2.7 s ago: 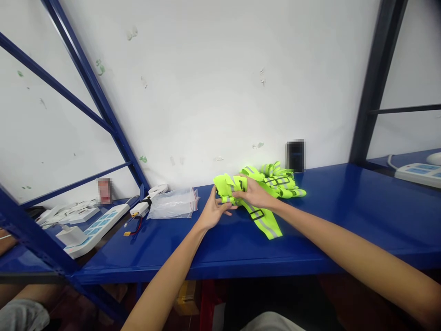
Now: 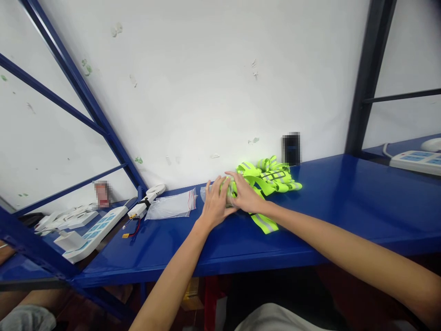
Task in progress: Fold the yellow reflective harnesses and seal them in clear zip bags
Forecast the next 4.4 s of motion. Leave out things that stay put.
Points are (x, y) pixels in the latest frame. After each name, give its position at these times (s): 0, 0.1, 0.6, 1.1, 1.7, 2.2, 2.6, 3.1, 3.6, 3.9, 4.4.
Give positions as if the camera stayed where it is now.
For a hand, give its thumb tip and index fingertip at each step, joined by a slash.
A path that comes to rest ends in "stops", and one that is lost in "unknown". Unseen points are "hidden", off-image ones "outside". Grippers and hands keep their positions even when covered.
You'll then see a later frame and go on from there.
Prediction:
yellow reflective harness: (230, 188) (230, 188) (220, 194) (222, 201) (208, 209) (212, 209) stops
clear zip bag: (214, 194) (216, 194) (226, 200) (230, 200) (217, 202) (218, 203) stops
left hand: (237, 206)/(230, 179) (238, 206)/(232, 180) (240, 211)/(236, 188) (227, 197)/(228, 177) (215, 181)/(214, 185) (222, 179)/(223, 184) (220, 180)/(222, 183) (225, 184)/(226, 186) (226, 186)/(227, 189) stops
right hand: (226, 197)/(224, 173) (226, 198)/(223, 175) (234, 206)/(234, 202) (228, 190)/(230, 194) (231, 186)/(227, 190) (229, 195)/(233, 201) (228, 195)/(232, 198) (227, 197)/(233, 198) (228, 193)/(231, 195) stops

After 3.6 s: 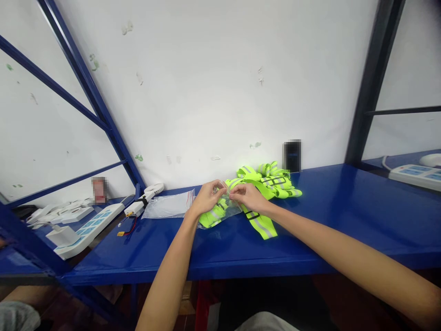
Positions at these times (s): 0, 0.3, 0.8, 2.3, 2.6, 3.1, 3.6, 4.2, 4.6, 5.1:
yellow reflective harness: (213, 212) (213, 213) (213, 213) (212, 210) (200, 195) (184, 187) stops
clear zip bag: (219, 208) (219, 208) (219, 209) (216, 205) (204, 189) (188, 187) stops
yellow reflective harness: (253, 213) (253, 213) (253, 213) (253, 213) (253, 213) (253, 213) (245, 204) (243, 211) (245, 211) (240, 206)
left hand: (227, 188)/(228, 192) (227, 187)/(228, 192) (227, 188)/(228, 193) (212, 179)/(217, 184) (175, 175)/(182, 174) (187, 193)/(188, 194) (215, 195)/(220, 188) (217, 197)/(221, 184) (217, 194)/(219, 183) (202, 180)/(196, 174)
right hand: (228, 196)/(231, 198) (228, 197)/(230, 198) (228, 195)/(229, 198) (227, 196)/(230, 200) (211, 185)/(210, 182) (216, 172)/(214, 170) (243, 191)/(237, 182) (240, 206)/(230, 201) (241, 201)/(232, 185) (243, 208)/(230, 194)

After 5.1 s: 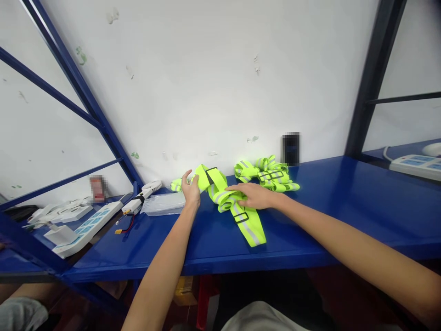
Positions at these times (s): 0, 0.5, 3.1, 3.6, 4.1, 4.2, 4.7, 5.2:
yellow reflective harness: (233, 202) (235, 218) (246, 224) (247, 222) (246, 232) (247, 230) (236, 232) (233, 224)
left hand: (198, 176)/(191, 171) (208, 177)/(206, 176) (202, 171)/(218, 177) (220, 181)/(218, 167) (219, 179)/(220, 182) (218, 179)/(221, 181) (199, 179)/(206, 181) (210, 159)/(220, 165)
right hand: (240, 203)/(226, 190) (234, 186)/(229, 170) (233, 193)/(222, 181) (241, 166)/(236, 179) (232, 181)/(235, 161) (231, 189)/(232, 167) (248, 177)/(231, 178) (244, 183)/(230, 180)

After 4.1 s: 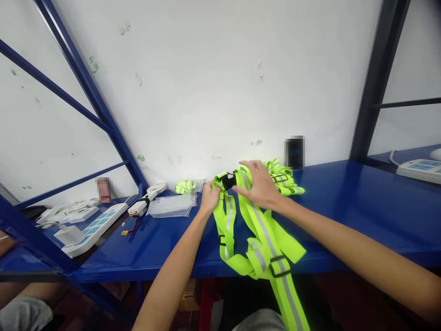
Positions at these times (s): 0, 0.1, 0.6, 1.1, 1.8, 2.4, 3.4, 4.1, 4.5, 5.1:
yellow reflective harness: (255, 234) (255, 232) (249, 233) (250, 223) (250, 232) (252, 234) (252, 237) (254, 240) (255, 238) (254, 236)
left hand: (224, 182)/(225, 185) (223, 182)/(226, 184) (205, 182)/(212, 184) (217, 162)/(226, 168) (229, 182)/(231, 188) (229, 186)/(227, 190) unknown
right hand: (237, 184)/(240, 164) (236, 192)/(237, 170) (254, 181)/(237, 181) (251, 186)/(237, 184) (239, 176)/(234, 177) (244, 183)/(236, 180) (239, 174)/(244, 185) (235, 186)/(237, 187) (243, 184)/(235, 178) (238, 183)/(243, 168)

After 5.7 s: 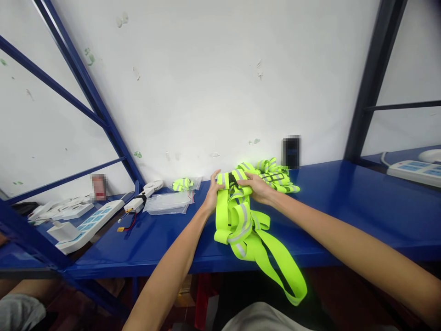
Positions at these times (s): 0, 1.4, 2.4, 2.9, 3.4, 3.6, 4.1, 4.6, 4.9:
yellow reflective harness: (243, 219) (238, 198) (234, 198) (234, 192) (238, 190) (236, 187) (236, 179) (234, 185) (231, 186)
left hand: (224, 185)/(222, 172) (225, 181)/(213, 167) (226, 181)/(219, 172) (223, 181)/(218, 169) (231, 183)/(225, 172) (231, 184)/(226, 175) (220, 180)/(218, 171) (237, 194)/(223, 171) (235, 191)/(226, 176)
right hand: (236, 182)/(236, 170) (233, 190)/(229, 183) (233, 179)/(232, 173) (238, 178)/(237, 170) (239, 181)/(241, 163) (239, 185)/(237, 165) (240, 180)/(243, 165) (236, 183)/(238, 176) (233, 192)/(234, 178)

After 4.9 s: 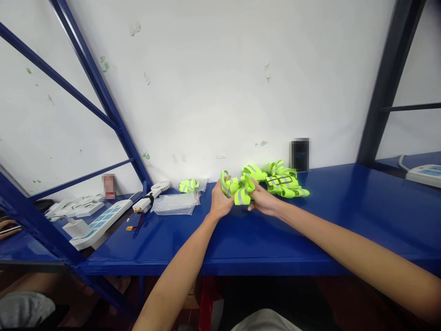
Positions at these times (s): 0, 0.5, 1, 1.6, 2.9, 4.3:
yellow reflective harness: (237, 188) (233, 188) (241, 191) (238, 193) (236, 199) (230, 191)
clear zip bag: (175, 202) (175, 202) (175, 202) (175, 202) (175, 202) (188, 201)
left hand: (241, 193)/(232, 178) (233, 184)/(223, 175) (242, 188)/(234, 178) (230, 189)/(231, 180) (235, 191)/(237, 192) (218, 188)/(221, 187)
right hand: (239, 194)/(240, 180) (240, 196)/(234, 183) (239, 178)/(241, 184) (237, 175)/(238, 185) (239, 206)/(231, 190) (244, 195)/(227, 190)

